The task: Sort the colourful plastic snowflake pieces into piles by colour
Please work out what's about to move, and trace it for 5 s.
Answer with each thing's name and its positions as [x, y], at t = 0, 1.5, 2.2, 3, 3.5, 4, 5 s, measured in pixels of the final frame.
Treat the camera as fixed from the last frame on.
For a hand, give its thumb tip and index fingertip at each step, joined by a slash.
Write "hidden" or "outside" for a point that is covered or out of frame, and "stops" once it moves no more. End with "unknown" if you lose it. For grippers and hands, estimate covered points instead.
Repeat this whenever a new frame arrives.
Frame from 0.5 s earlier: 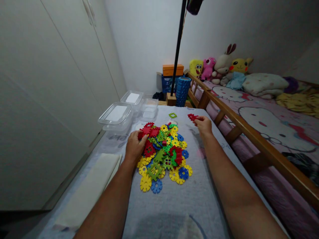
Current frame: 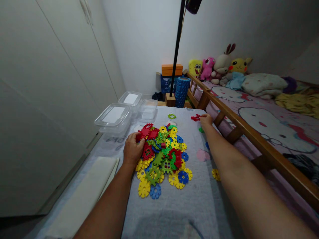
red snowflake piece: [178, 161] [178, 158] [202, 119] stops
yellow snowflake piece: hidden hidden hidden hidden [175, 145] [175, 145] [209, 149]
right hand: [200, 119]/[201, 117] [176, 153]/[177, 149] [204, 120]/[209, 120] [203, 124]/[203, 122] [199, 124]/[198, 120] [176, 149]/[173, 144] [209, 147]/[208, 146]

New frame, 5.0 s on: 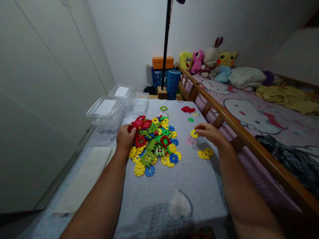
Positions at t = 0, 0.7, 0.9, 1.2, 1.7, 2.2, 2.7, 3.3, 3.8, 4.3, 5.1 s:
yellow snowflake piece: [194, 133] [201, 154] [199, 155] [202, 156] [202, 156] [202, 156] [202, 156] [202, 156] [202, 156] [202, 156] hidden
yellow snowflake piece: [172, 148] [172, 148] [172, 148] [172, 148] [173, 149] [209, 147] [210, 151] [210, 152] [210, 152] hidden hidden
yellow snowflake piece: [177, 156] [177, 156] [177, 156] [177, 156] [177, 156] [177, 156] [177, 156] [178, 156] [181, 156] [206, 150] [210, 152]
olive green toothed square piece: [149, 158] [149, 158] [149, 158] [128, 139] stops
left hand: [134, 128]/[134, 127] [136, 129]/[137, 126] [143, 138]/[139, 132] [148, 150]/[140, 139] [151, 153]/[143, 141] [147, 151]/[143, 142] [144, 150]/[142, 143] stops
right hand: [195, 132]/[194, 132] [201, 151]/[199, 151] [196, 149]/[194, 147] [177, 149]/[173, 143] [177, 149]/[176, 148] [210, 143]/[208, 143] [212, 146]/[209, 145] [177, 159]/[176, 153] [179, 156]/[178, 152] [206, 144]/[204, 146] [185, 151]/[184, 151]

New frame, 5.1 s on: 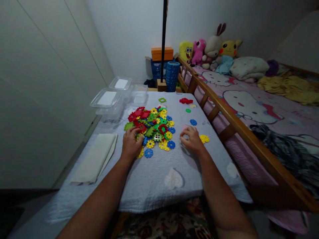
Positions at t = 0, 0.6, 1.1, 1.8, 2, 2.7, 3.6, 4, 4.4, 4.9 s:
blue snowflake piece: [171, 145] [177, 138] [198, 123] stops
yellow snowflake piece: [168, 135] [168, 135] [168, 135] [168, 135] [168, 135] [169, 136] [194, 138] [200, 140] stops
right hand: [181, 138]/[180, 138] [179, 138]/[181, 138] [200, 121]/[202, 121] [193, 138]/[193, 135] [193, 141]/[193, 137] [172, 139]/[169, 134] [193, 141]/[191, 134] [198, 143]/[197, 135] [167, 147]/[166, 142] [170, 148]/[167, 142]

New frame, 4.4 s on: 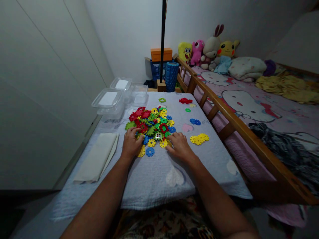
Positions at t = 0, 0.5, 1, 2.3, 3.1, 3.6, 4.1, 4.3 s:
yellow snowflake piece: [168, 145] [169, 144] [176, 142] [199, 142] hidden hidden hidden hidden
green snowflake piece: [168, 135] [168, 135] [168, 135] [169, 135] [187, 116] [189, 113] [191, 111] [191, 111]
right hand: [168, 146]/[167, 141] [170, 147]/[167, 141] [178, 141]/[176, 141] [169, 137]/[166, 132] [189, 117]/[190, 115] unknown

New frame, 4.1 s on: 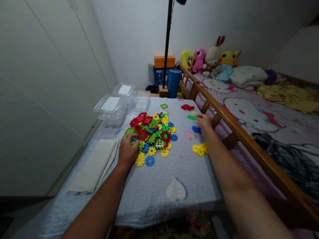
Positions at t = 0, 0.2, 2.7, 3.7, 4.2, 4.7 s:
red snowflake piece: [165, 136] [165, 136] [185, 106] stops
green snowflake piece: hidden hidden [165, 128] [165, 128] [187, 116] [191, 118]

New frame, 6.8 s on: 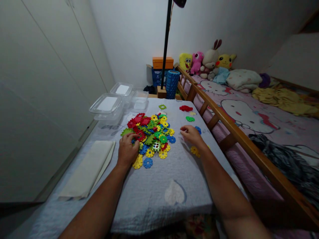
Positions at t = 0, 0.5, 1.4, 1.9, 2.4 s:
blue snowflake piece: [172, 139] [175, 137] [196, 129] stops
right hand: [182, 132]/[180, 130] [177, 137]/[178, 137] [200, 128]/[199, 128] [174, 135]/[169, 129] [172, 136]/[171, 134]

